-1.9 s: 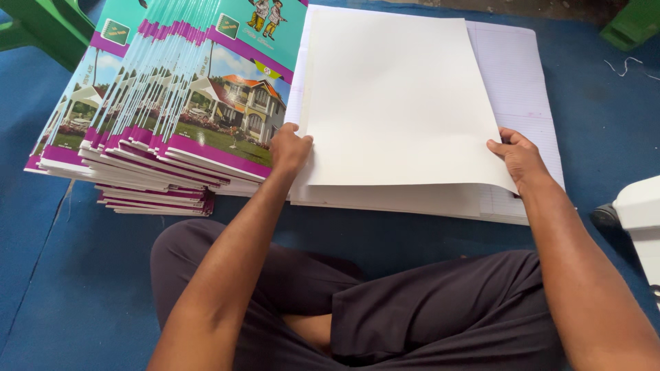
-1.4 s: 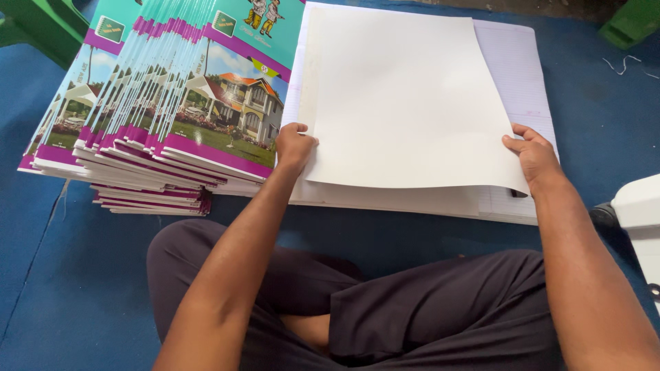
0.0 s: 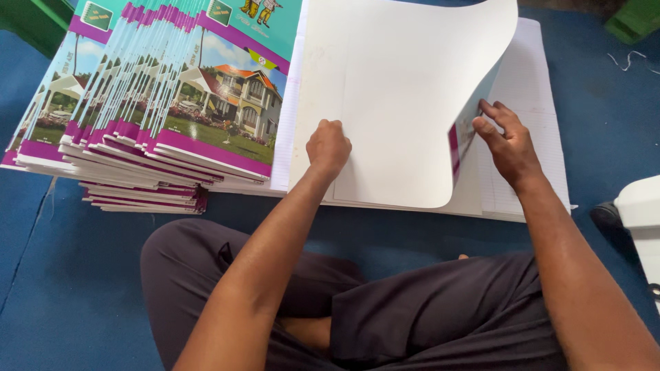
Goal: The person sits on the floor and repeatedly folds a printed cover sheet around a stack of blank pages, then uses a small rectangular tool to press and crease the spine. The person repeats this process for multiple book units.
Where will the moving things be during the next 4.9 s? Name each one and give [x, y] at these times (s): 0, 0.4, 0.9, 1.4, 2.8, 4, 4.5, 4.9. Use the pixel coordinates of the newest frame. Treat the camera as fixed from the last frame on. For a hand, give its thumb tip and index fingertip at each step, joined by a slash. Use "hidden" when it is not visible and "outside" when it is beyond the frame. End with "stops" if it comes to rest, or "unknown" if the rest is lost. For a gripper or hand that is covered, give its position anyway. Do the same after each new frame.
printed cover sheet, white inside: [407, 98] [411, 96] [411, 95] [399, 87] [393, 97] [394, 100] stops
left hand: [339, 138]/[339, 137] [340, 138]/[344, 122] [347, 132]/[346, 128] [370, 104]/[358, 119] [355, 128]/[340, 123] [345, 129]/[344, 127] [355, 124]/[358, 120] [371, 140]/[368, 126]
right hand: [474, 122]/[483, 104] [442, 141]/[476, 94] [406, 167]/[422, 116] [383, 175]/[390, 128] [393, 109]/[413, 76] [387, 118]/[408, 84] [386, 121]/[408, 88] [402, 107]/[408, 86]

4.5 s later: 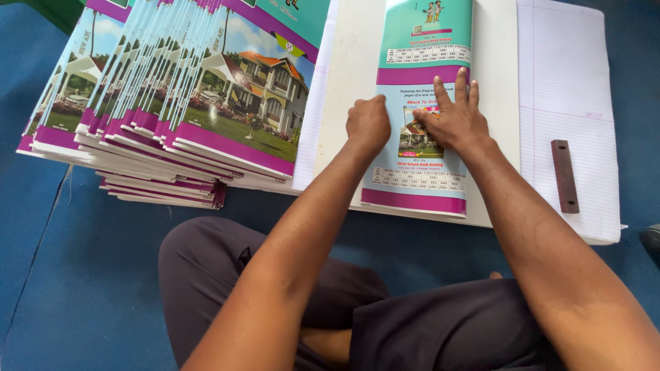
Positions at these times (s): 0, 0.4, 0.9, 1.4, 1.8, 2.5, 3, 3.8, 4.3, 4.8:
printed cover sheet, white inside: [421, 91] [418, 92] [414, 96] [409, 99] [407, 96] [408, 92] [407, 91] [408, 95] [411, 98] [413, 108]
brown rectangular creasing tool: [565, 176] [565, 176] [565, 176] [565, 176] [565, 176] [565, 176] [557, 174] [466, 115] [461, 105] [458, 72]
left hand: [379, 115]/[381, 110] [394, 133]/[392, 117] [387, 137]/[386, 95] [380, 143]/[379, 98] [378, 141]/[378, 96] [378, 134]/[379, 91] [376, 135]/[378, 91] [378, 137]/[379, 94] [380, 134]/[380, 98] [393, 137]/[388, 108]
right hand: [412, 113]/[438, 78] [430, 99]/[438, 76] [422, 108]/[436, 78] [416, 114]/[431, 89] [421, 108]/[432, 84] [512, 132]/[541, 117] [535, 178]/[555, 154] [460, 135]/[439, 118] [466, 123]/[442, 116] [464, 94]/[448, 90]

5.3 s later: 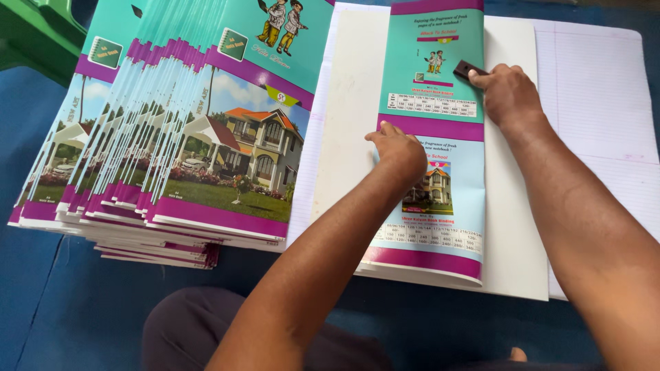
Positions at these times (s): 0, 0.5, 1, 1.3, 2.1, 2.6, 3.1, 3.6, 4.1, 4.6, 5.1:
printed cover sheet, white inside: [431, 134] [431, 143] [432, 155] [432, 156] [429, 136] [425, 122] [424, 112] [425, 108] [426, 106] [423, 104] [421, 103]
brown rectangular creasing tool: [474, 77] [477, 58] [483, 40] [486, 36] [475, 83] [467, 110] [462, 141] [462, 174] [457, 210] [454, 228] [452, 229]
left hand: [414, 182]/[408, 134] [415, 193]/[407, 143] [409, 194]/[401, 158] [410, 196]/[400, 160] [404, 178]/[400, 135] [394, 155]/[393, 123] [404, 154]/[393, 117] [397, 139]/[394, 112] [399, 139]/[393, 109] [395, 134]/[391, 107] [402, 141]/[398, 129]
right hand: [476, 82]/[471, 83] [477, 63]/[479, 66] [488, 45]/[483, 40] [499, 50]/[486, 35] [484, 96]/[472, 74] [482, 121]/[463, 101] [481, 151]/[459, 128] [476, 181]/[457, 158] [478, 212]/[458, 201] [476, 226]/[463, 222] [478, 229]/[455, 218]

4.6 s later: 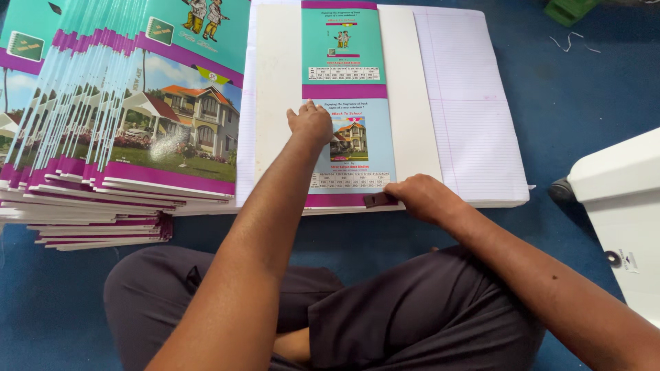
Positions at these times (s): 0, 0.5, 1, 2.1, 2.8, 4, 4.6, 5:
printed cover sheet, white inside: [345, 97] [343, 96] [340, 95] [331, 87] [308, 47] [205, 76] [191, 83] [186, 83]
brown rectangular creasing tool: [385, 199] [383, 200] [434, 146] [477, 156] stops
left hand: [325, 127]/[317, 103] [331, 132]/[326, 121] [374, 143]/[362, 126] [376, 130]/[378, 127] [324, 86]/[326, 88] [172, 75]/[178, 61] [149, 94]/[155, 83] [169, 106]/[153, 88]
right hand: [404, 196]/[394, 195] [406, 198]/[386, 192] [450, 161]/[437, 140] [413, 157]/[439, 149] [417, 154]/[441, 147] [423, 153]/[447, 144] [420, 152]/[449, 140] [417, 155]/[450, 142]

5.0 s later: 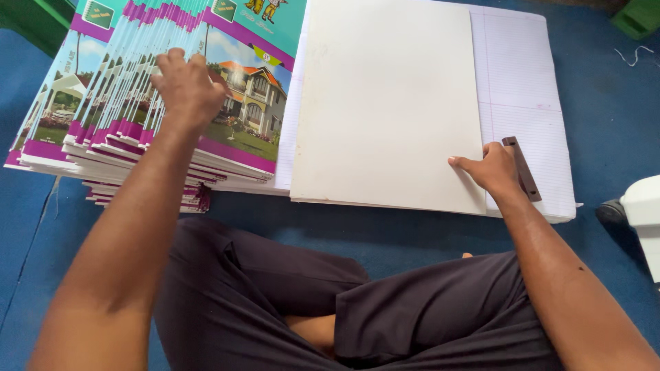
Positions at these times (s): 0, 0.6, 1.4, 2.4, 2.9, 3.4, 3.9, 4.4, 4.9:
printed cover sheet, white inside: [390, 100] [391, 99] [400, 98] [415, 104] [418, 102] [415, 95] [408, 89] [403, 85] [398, 92]
left hand: [214, 88]/[201, 69] [288, 115]/[280, 96] [310, 121]/[305, 104] [338, 131]/[338, 113] [341, 132]/[346, 116] [363, 115]/[359, 124] [381, 111]/[368, 117] [374, 112]/[363, 119] [364, 122]/[346, 115]
right hand: [450, 162]/[486, 153] [472, 147]/[486, 138] [484, 136]/[492, 126] [482, 121]/[486, 98] [450, 129]/[445, 106] [408, 134]/[407, 116] [385, 138]/[384, 120] [410, 95]/[432, 63] [399, 108]/[422, 74]

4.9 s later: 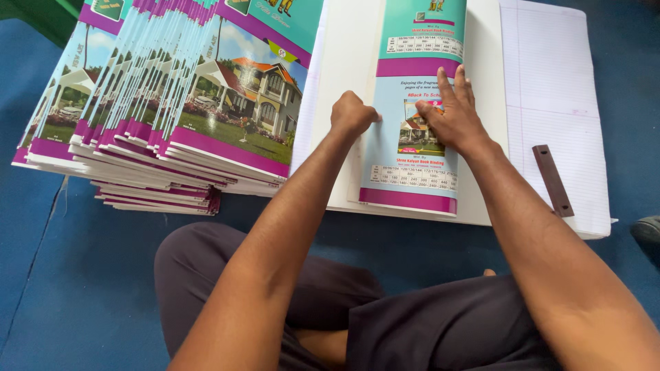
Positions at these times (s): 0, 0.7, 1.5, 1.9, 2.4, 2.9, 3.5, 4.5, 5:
printed cover sheet, white inside: [416, 88] [413, 92] [413, 92] [413, 93] [412, 94] [413, 94] [411, 104] stops
left hand: [379, 117]/[361, 110] [362, 118]/[357, 110] [360, 116]/[359, 115] [358, 116]/[357, 114] [368, 121]/[371, 116] [379, 139]/[382, 122] [380, 160]/[382, 111] [382, 160]/[401, 112] [380, 148]/[401, 109]
right hand: [417, 104]/[442, 69] [408, 109]/[434, 75] [408, 109]/[434, 77] [407, 110]/[432, 78] [405, 113]/[430, 80] [421, 105]/[434, 69] [413, 119]/[430, 84] [423, 112]/[444, 85] [499, 128]/[509, 113]

